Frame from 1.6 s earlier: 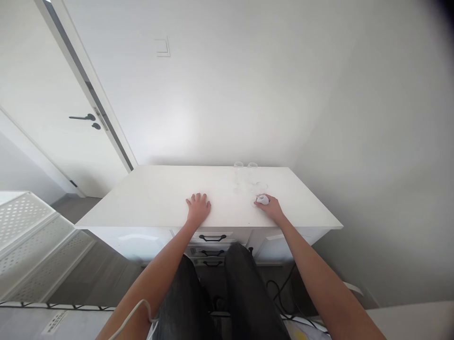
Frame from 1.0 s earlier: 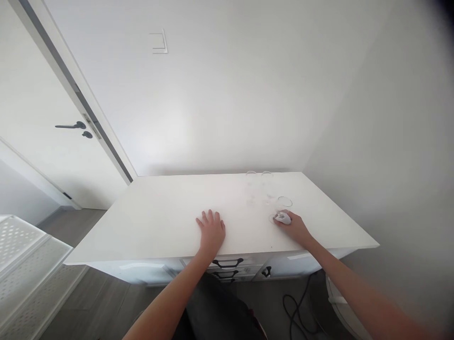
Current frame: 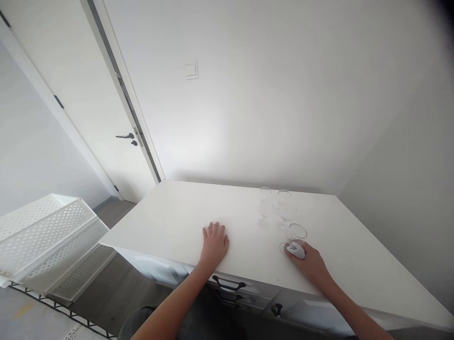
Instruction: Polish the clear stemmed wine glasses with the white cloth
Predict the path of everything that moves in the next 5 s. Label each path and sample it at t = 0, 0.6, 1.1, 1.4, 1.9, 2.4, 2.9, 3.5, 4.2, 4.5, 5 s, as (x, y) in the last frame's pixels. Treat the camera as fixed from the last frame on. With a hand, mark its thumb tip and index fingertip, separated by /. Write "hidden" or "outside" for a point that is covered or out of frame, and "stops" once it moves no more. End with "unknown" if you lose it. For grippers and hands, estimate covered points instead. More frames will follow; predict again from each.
white cloth: (296, 249) (296, 248) (291, 245) (289, 242) (288, 242) (287, 242) (248, 233) (209, 210) (280, 229) (280, 221) (279, 222)
clear stemmed wine glass: (294, 236) (294, 237) (289, 232) (287, 230) (286, 230) (287, 230) (247, 224) (204, 200) (207, 203) stops
clear stemmed wine glass: (264, 213) (264, 213) (264, 213) (264, 213) (264, 213) (264, 212) (200, 199) (192, 197) (196, 196) stops
clear stemmed wine glass: (284, 216) (284, 216) (284, 216) (284, 216) (284, 216) (283, 214) (246, 216) (208, 191) stops
clear stemmed wine glass: (265, 196) (265, 196) (265, 196) (265, 196) (265, 196) (265, 196) (265, 196) (265, 196) (265, 196) (265, 196) (256, 211)
left hand: (224, 236)/(224, 229) (223, 235)/(225, 228) (258, 232)/(258, 217) (262, 232)/(261, 215) (263, 228)/(263, 217) (262, 224)/(263, 222) (204, 211)/(204, 209) (194, 208)/(194, 204) (223, 227)/(227, 224) (270, 223)/(269, 210) (261, 236)/(260, 224)
right hand: (287, 249)/(287, 244) (288, 248)/(285, 241) (285, 246)/(280, 231) (283, 244)/(278, 230) (283, 244)/(278, 229) (283, 244)/(277, 230) (245, 236)/(240, 224) (205, 214)/(208, 206) (278, 232)/(280, 220) (277, 222)/(276, 210) (278, 225)/(273, 214)

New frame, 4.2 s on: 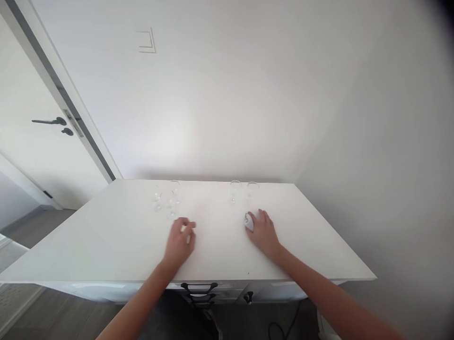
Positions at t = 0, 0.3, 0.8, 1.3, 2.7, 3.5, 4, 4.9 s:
white cloth: (249, 222) (249, 213) (248, 215) (194, 249) (207, 202) (226, 190) (218, 198) (214, 198)
clear stemmed wine glass: (235, 191) (235, 191) (226, 207) (133, 219) (138, 215) stops
clear stemmed wine glass: (252, 192) (252, 192) (249, 193) (183, 223) (162, 218) (218, 194) (211, 197) (209, 198)
left hand: (189, 230)/(195, 226) (239, 217)/(238, 204) (231, 233)/(230, 220) (149, 239)/(145, 227) (158, 223)/(163, 218) (219, 197)/(211, 188) (209, 195)/(206, 190) (215, 200)/(211, 192)
right hand: (247, 225)/(248, 213) (246, 215)/(245, 203) (247, 218)/(242, 207) (193, 256)/(181, 242) (216, 198)/(214, 199) (232, 190)/(227, 193) (217, 198)/(216, 192) (219, 197)/(216, 188)

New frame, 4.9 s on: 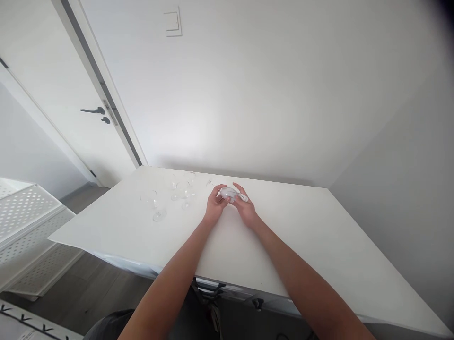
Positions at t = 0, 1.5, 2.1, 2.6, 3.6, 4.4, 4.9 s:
white cloth: (231, 194) (254, 188) (250, 191) (263, 187) (246, 190) (246, 193) (245, 194)
clear stemmed wine glass: (226, 194) (249, 188) (245, 194) stops
left hand: (232, 197)/(228, 187) (234, 198)/(234, 197) (232, 204)/(238, 194) (234, 200)/(233, 195) (239, 204)/(236, 211) (240, 204)/(241, 211) (241, 205)/(241, 213)
right hand: (236, 194)/(234, 183) (261, 185)/(260, 182) (257, 184)/(253, 180) (277, 188)/(272, 188) (246, 192)/(245, 184) (252, 185)/(243, 185) (253, 185)/(241, 188)

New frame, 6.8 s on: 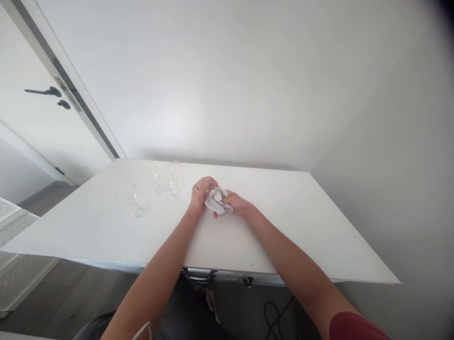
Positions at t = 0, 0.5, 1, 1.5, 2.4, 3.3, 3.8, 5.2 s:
white cloth: (218, 201) (224, 191) (224, 196) (225, 198) (228, 190) (229, 185) (226, 197) (229, 189)
clear stemmed wine glass: (209, 191) (206, 187) (204, 189) (205, 190) (204, 190) (205, 187) (208, 185) (220, 189)
left hand: (209, 181)/(212, 180) (215, 193)/(204, 182) (211, 195)/(203, 184) (211, 198)/(204, 187) (208, 196)/(201, 184) (211, 193)/(203, 182) (211, 182)/(207, 174) (228, 196)/(225, 184)
right hand: (213, 200)/(212, 202) (228, 178)/(222, 182) (222, 184)/(223, 188) (221, 188)/(222, 191) (225, 186)/(228, 190) (233, 177)/(226, 178) (226, 183)/(226, 189) (227, 186)/(221, 179)

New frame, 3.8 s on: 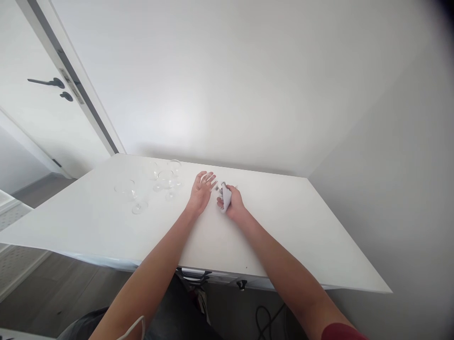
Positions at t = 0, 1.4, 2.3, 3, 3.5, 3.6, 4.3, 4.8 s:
white cloth: (225, 197) (228, 190) (223, 201) (218, 206) (220, 204) (221, 197) (209, 198) (200, 202)
clear stemmed wine glass: (170, 185) (170, 185) (170, 185) (170, 185) (170, 185) (170, 185) (178, 194) (180, 200)
clear stemmed wine glass: (207, 185) (219, 190) (215, 179) (213, 178) (224, 173) stops
left hand: (210, 182)/(206, 174) (227, 197)/(224, 185) (214, 185)/(211, 175) (215, 184)/(210, 176) (173, 198)/(169, 198) (164, 197)/(160, 197) (192, 197)/(182, 187) (195, 199)/(185, 193)
right hand: (225, 184)/(225, 190) (226, 187)/(221, 180) (219, 192)/(218, 189) (218, 202)/(211, 198) (224, 197)/(221, 195) (223, 194)/(221, 196) (210, 190)/(214, 197) (209, 199)/(209, 195)

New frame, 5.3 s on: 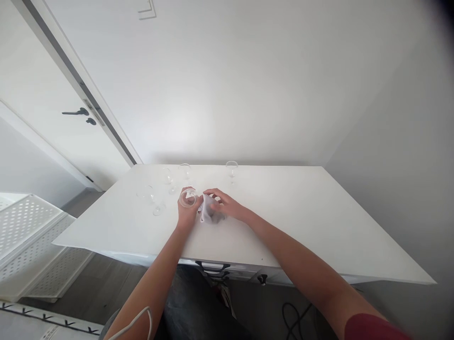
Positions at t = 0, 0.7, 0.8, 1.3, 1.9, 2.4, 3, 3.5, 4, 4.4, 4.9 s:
white cloth: (211, 209) (220, 198) (219, 197) (210, 197) (214, 196) (214, 194) (219, 194) (236, 191) (218, 194) stops
clear stemmed wine glass: (189, 197) (194, 192) (197, 190) (205, 196) (206, 196) (207, 195) (200, 192) (201, 191) (205, 193) (208, 198) (210, 196)
clear stemmed wine glass: (232, 170) (232, 170) (232, 170) (232, 170) (232, 170) (232, 170) (232, 171) (250, 170) stops
left hand: (203, 197)/(194, 193) (196, 197)/(188, 184) (192, 194)/(190, 183) (207, 201)/(206, 189) (206, 200)/(203, 189) (207, 199)/(204, 190) (197, 193)/(194, 187) (199, 194)/(196, 187) (204, 196)/(198, 187) (208, 201)/(205, 190) (208, 201)/(203, 190)
right hand: (210, 206)/(205, 193) (224, 186)/(222, 186) (224, 186)/(221, 188) (213, 206)/(215, 179) (219, 206)/(212, 181) (219, 206)/(210, 184) (227, 198)/(217, 191) (241, 195)/(238, 191) (221, 192)/(219, 187) (220, 206)/(210, 182) (223, 200)/(211, 185)

